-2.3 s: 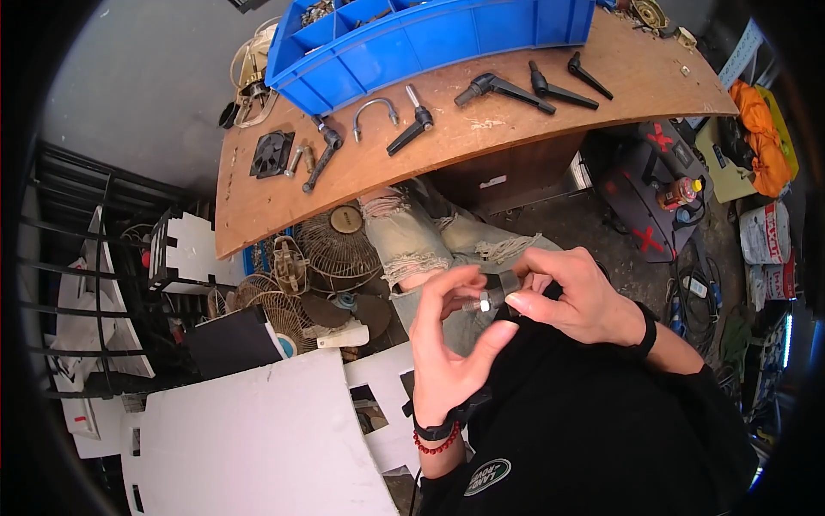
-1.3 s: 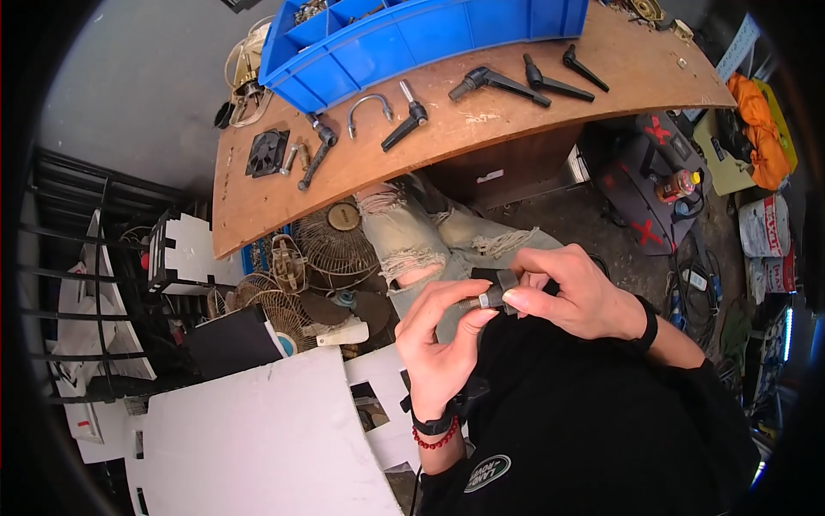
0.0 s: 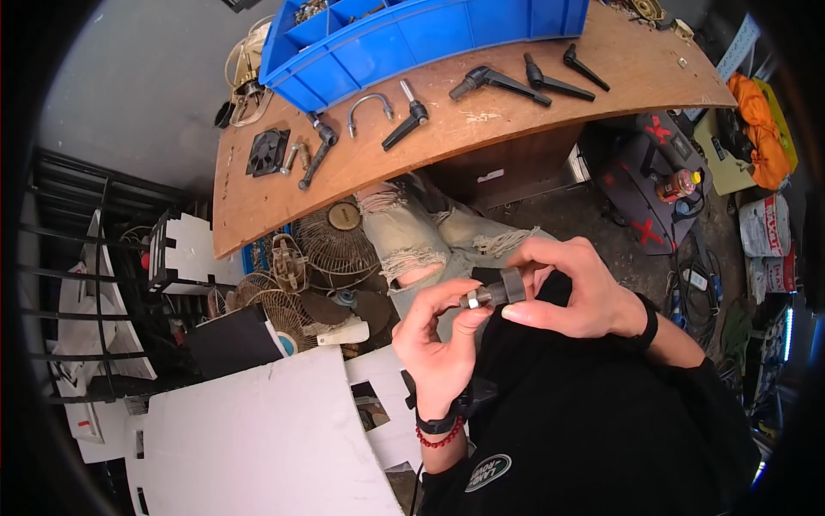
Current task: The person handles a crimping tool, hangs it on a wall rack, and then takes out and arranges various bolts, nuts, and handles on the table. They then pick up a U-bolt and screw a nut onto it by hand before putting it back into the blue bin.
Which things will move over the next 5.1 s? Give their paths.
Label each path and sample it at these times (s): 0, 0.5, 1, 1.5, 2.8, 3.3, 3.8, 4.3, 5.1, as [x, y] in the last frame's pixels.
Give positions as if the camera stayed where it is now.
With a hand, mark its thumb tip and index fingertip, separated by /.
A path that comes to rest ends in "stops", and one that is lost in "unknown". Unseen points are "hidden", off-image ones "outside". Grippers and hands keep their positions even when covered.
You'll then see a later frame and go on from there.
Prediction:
black star knob with threaded stud: [500, 290] [499, 291] [491, 290] [494, 293] [519, 86] [502, 79] [499, 100] [498, 252] [501, 265]
silver hex nut: [473, 299] [472, 300] [464, 300] [476, 301] hidden hidden [490, 115] [483, 268] [481, 283]
left hand: [484, 301]/[470, 287] [482, 301]/[467, 287] [474, 302]/[459, 287] [483, 303]/[469, 287] [510, 295]/[496, 275] [500, 296]/[488, 274] [495, 285]/[483, 262] [492, 278]/[476, 259] [492, 286]/[475, 264]
right hand: [506, 314]/[519, 283] [507, 314]/[525, 285] [515, 310]/[500, 259] [511, 318]/[496, 270] [521, 106]/[516, 74] [507, 95]/[499, 74] [500, 111]/[500, 88] [513, 269]/[495, 234] [516, 283]/[497, 242]

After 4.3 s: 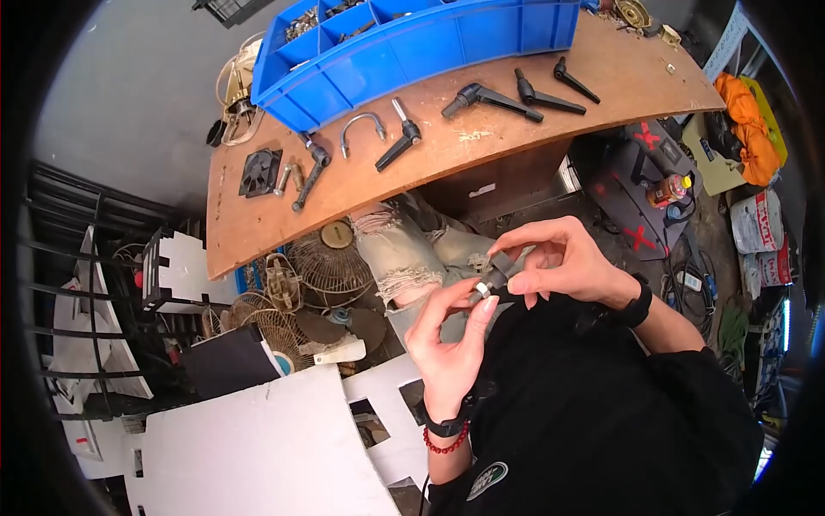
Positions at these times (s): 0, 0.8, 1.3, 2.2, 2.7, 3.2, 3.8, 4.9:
black star knob with threaded stud: [496, 273] [499, 286] [497, 286] [493, 285] [494, 284] [492, 283] [495, 283] [445, 257]
silver hex nut: [482, 289] [480, 304] [478, 302] [477, 301] [482, 302] [482, 301] [484, 297] [438, 265]
left hand: [491, 299]/[475, 281] [491, 307]/[474, 287] [488, 312]/[470, 292] [487, 309]/[471, 293] [492, 309]/[474, 292] [492, 309]/[475, 291] [492, 309]/[475, 289] [443, 264]/[434, 252]

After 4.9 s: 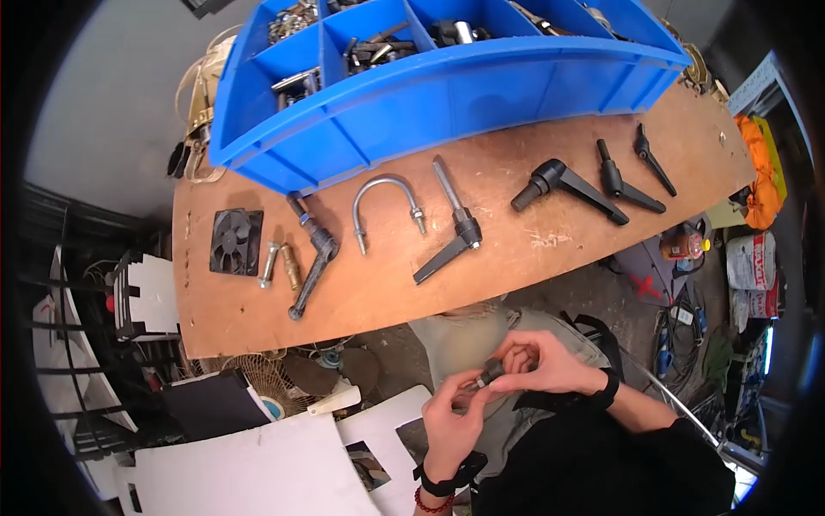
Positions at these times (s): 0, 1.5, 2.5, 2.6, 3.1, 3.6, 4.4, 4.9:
black star knob with threaded stud: [489, 374] [572, 231] [570, 233] [570, 233] [570, 233] [553, 180] [512, 148] [501, 143]
silver hex nut: [480, 382] [564, 232] [574, 230] [574, 230] [574, 230] [577, 171] [542, 133] [529, 132]
black clamp lever with long silver stud: [463, 232] [463, 232] [460, 225] [457, 219] [459, 209] [467, 165] stops
left hand: [489, 388]/[479, 373] [572, 245]/[574, 223] [422, 258]/[423, 244] [416, 246]/[418, 231] [433, 242]/[432, 210] [554, 199]/[543, 171] [527, 144]/[504, 99] [522, 141]/[498, 107]
right hand: [497, 388]/[499, 367] [590, 345]/[586, 335] [550, 372]/[551, 361] [550, 370]/[551, 359] [602, 290]/[614, 262] [583, 188]/[583, 164] [544, 134]/[532, 108] [538, 135]/[533, 121]

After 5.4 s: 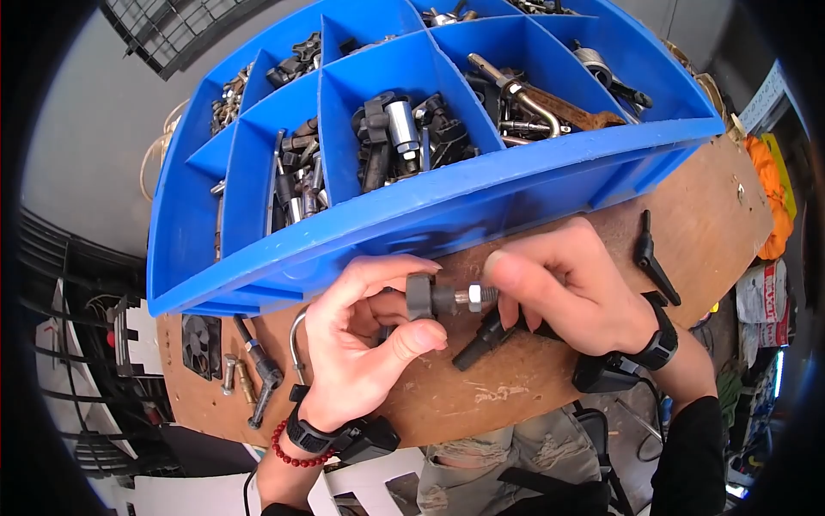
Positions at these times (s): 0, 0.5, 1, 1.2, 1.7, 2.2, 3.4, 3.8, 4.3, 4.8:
right hand: [477, 313]/[483, 277] [479, 280]/[490, 290] [471, 295]/[480, 289] [479, 301]/[493, 291] [478, 298]/[485, 284] [475, 307]/[487, 291] [468, 319]/[472, 287] [472, 323]/[472, 287] stops

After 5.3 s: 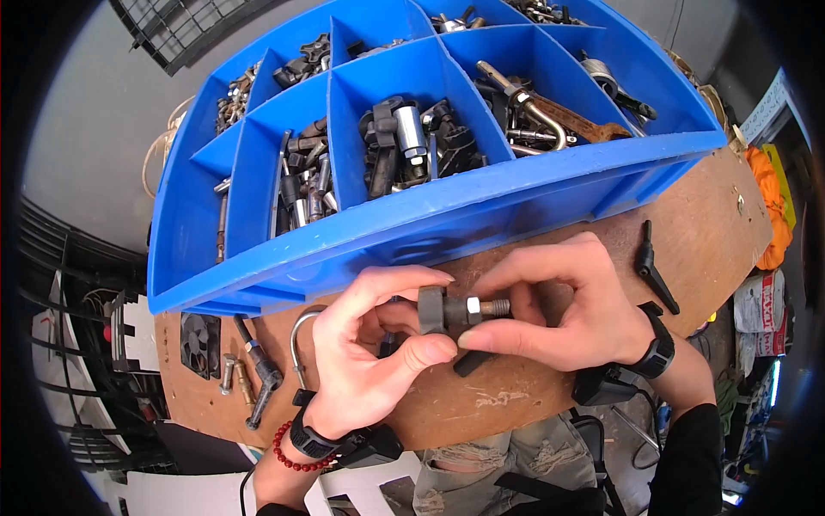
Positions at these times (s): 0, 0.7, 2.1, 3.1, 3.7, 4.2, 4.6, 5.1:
right hand: [477, 334]/[481, 297] [475, 325]/[474, 281] [478, 319]/[482, 287] [478, 308]/[486, 305] [480, 319]/[490, 287] [477, 324]/[484, 291] [479, 316]/[492, 301] [484, 313]/[487, 307]

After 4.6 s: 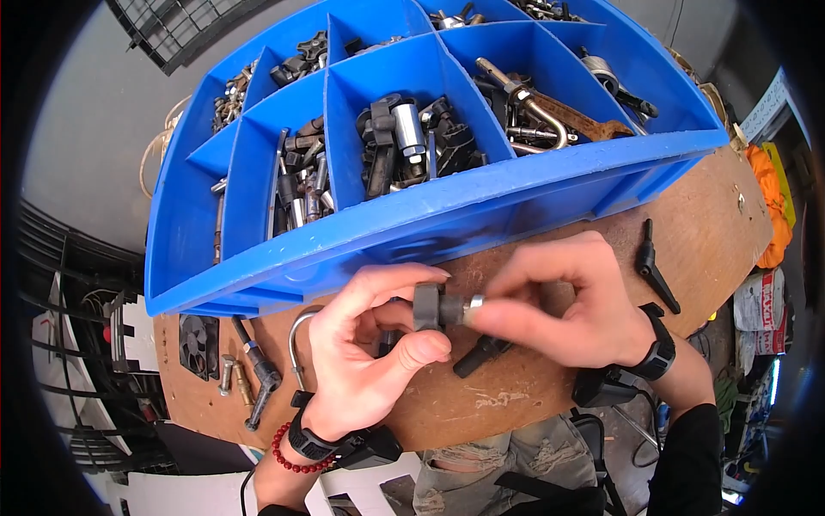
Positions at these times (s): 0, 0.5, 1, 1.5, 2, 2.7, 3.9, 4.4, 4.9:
black star knob with threaded stud: [442, 308] [443, 309] [458, 316] [457, 319] [452, 318] [439, 311] stops
silver hex nut: [476, 303] [473, 305] [482, 318] [483, 319] [479, 319] [466, 311] stops
left hand: [453, 344]/[431, 273] [453, 347]/[434, 277] [464, 356]/[447, 285] [466, 358]/[447, 285] [461, 354]/[442, 283] [450, 352]/[427, 275] [450, 350]/[427, 275] [440, 349]/[417, 267] [449, 358]/[425, 274]
right hand: [479, 318]/[492, 303] [484, 315]/[487, 308] [489, 291]/[492, 304] [490, 294]/[492, 308] [499, 300]/[507, 324] [515, 273]/[479, 309] [547, 225]/[481, 290] [523, 238]/[488, 311] [526, 238]/[486, 307]

